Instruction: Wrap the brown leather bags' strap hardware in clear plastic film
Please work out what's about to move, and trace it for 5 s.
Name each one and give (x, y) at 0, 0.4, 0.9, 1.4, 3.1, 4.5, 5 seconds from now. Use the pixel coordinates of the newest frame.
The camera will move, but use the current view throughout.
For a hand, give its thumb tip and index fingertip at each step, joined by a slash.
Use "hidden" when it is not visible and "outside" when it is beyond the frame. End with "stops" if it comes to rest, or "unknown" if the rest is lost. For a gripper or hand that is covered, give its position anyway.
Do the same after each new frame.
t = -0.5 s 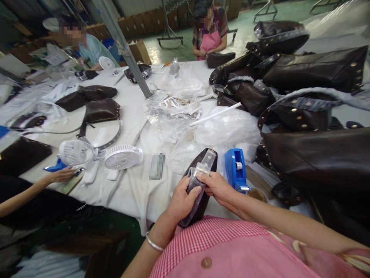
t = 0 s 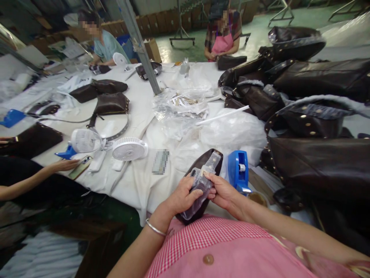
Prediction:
narrow paper strip: hidden hidden hidden hidden hidden (217, 194) (210, 191)
left hand: (201, 192)/(203, 184) (205, 197)/(199, 192) (203, 197)/(206, 191) (203, 202)/(202, 193) (196, 190)/(194, 185) (186, 185)/(188, 182) (184, 185)/(186, 183)
right hand: (204, 174)/(206, 180) (204, 175)/(205, 188) (204, 195)/(187, 187) (198, 194)/(198, 192) unknown

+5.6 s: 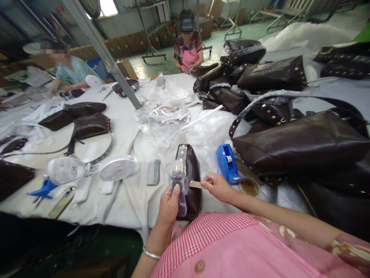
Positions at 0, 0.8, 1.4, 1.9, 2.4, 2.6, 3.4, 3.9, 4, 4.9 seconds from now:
brown leather bag with studded strap: (187, 181) (183, 182) (179, 184) (176, 186) (177, 186) (177, 186) (178, 188) (177, 187) (177, 187) (175, 190)
narrow paper strip: (196, 185) (189, 186) (186, 192) (191, 201) (195, 204) (195, 204) (188, 191) (188, 192) (188, 193) (177, 194)
left hand: (178, 186)/(182, 183) (180, 188)/(173, 181) (178, 191)/(167, 182) unknown
right hand: (202, 183)/(205, 187) (187, 185)/(191, 189) (182, 188)/(188, 191) (179, 192)/(182, 193) (181, 192)/(183, 191) (182, 192)/(184, 191) (186, 192)/(194, 197) (186, 192)/(192, 197) (185, 193)/(191, 198) (174, 193)/(175, 197)

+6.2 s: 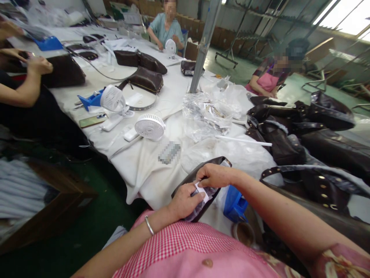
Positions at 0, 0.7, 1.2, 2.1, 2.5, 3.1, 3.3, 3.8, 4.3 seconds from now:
brown leather bag with studded strap: (202, 186) (203, 186) (209, 186) (218, 191) (218, 192) (216, 189) (216, 189) (213, 186) (210, 185)
narrow paper strip: (201, 192) (199, 191) (202, 189) (209, 190) stops
piece of clear tape: hidden hidden hidden hidden (251, 208) (247, 221) (236, 218) (214, 194) (215, 195)
left hand: (203, 194)/(203, 199) (205, 195)/(206, 195) (205, 192)/(206, 192) (212, 192)/(210, 188) (211, 192)/(209, 188) (212, 192)/(209, 188) (212, 193)/(210, 188) (211, 195)/(214, 191) (210, 194)/(213, 193)
right hand: (200, 186)/(199, 188) (202, 192)/(201, 192) (209, 196)/(201, 193) (251, 211)/(249, 208) (249, 211)/(245, 210) (247, 228)/(246, 232) (238, 221)/(236, 226) (216, 196)/(215, 204) (217, 197)/(214, 202)

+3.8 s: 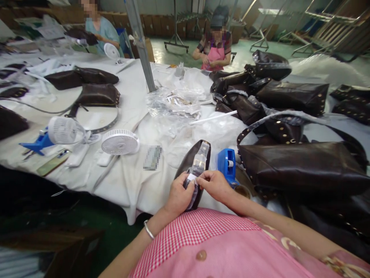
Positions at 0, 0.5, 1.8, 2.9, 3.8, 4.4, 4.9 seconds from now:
narrow paper strip: (191, 178) (192, 178) (192, 178) (187, 174) (190, 175) (185, 174) (189, 175)
left hand: (193, 181)/(195, 176) (192, 181)/(195, 178) (193, 182)/(195, 178) (188, 176)/(189, 176) (190, 177)/(192, 174) (187, 183)/(185, 170) (185, 176)/(186, 166)
right hand: (198, 180)/(200, 187) (199, 180)/(198, 186) (195, 180)/(203, 185) (194, 178)/(195, 181) (191, 175)/(198, 180) (206, 182)/(206, 184) (199, 169)/(197, 177)

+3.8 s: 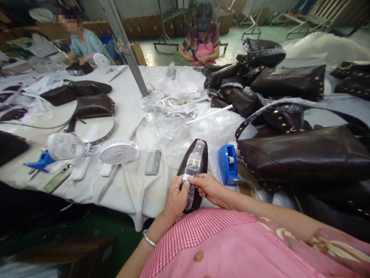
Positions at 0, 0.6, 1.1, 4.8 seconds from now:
brown leather bag with studded strap: (304, 154) (304, 154) (304, 154) (297, 149)
left hand: (187, 181)/(190, 177) (186, 186)/(183, 174) (182, 181)/(183, 170) (250, 153)/(244, 156)
right hand: (188, 179)/(196, 183) (206, 183)/(206, 185) (196, 172)/(195, 180) (365, 149)/(340, 140)

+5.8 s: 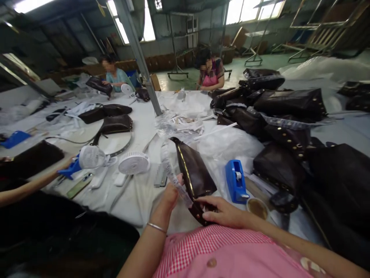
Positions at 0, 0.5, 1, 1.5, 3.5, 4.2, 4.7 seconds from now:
brown leather bag with studded strap: (195, 176) (200, 169) (201, 169) (200, 166) hidden (208, 164) (206, 161)
left hand: (183, 176)/(185, 174) (185, 173)/(193, 171) (197, 188)/(193, 184) unknown
right hand: (204, 213)/(196, 200) (206, 222)/(193, 198) (211, 190)/(211, 181) (214, 190)/(213, 193) (256, 176)/(251, 175) (256, 181)/(254, 184) (246, 164)/(249, 163)

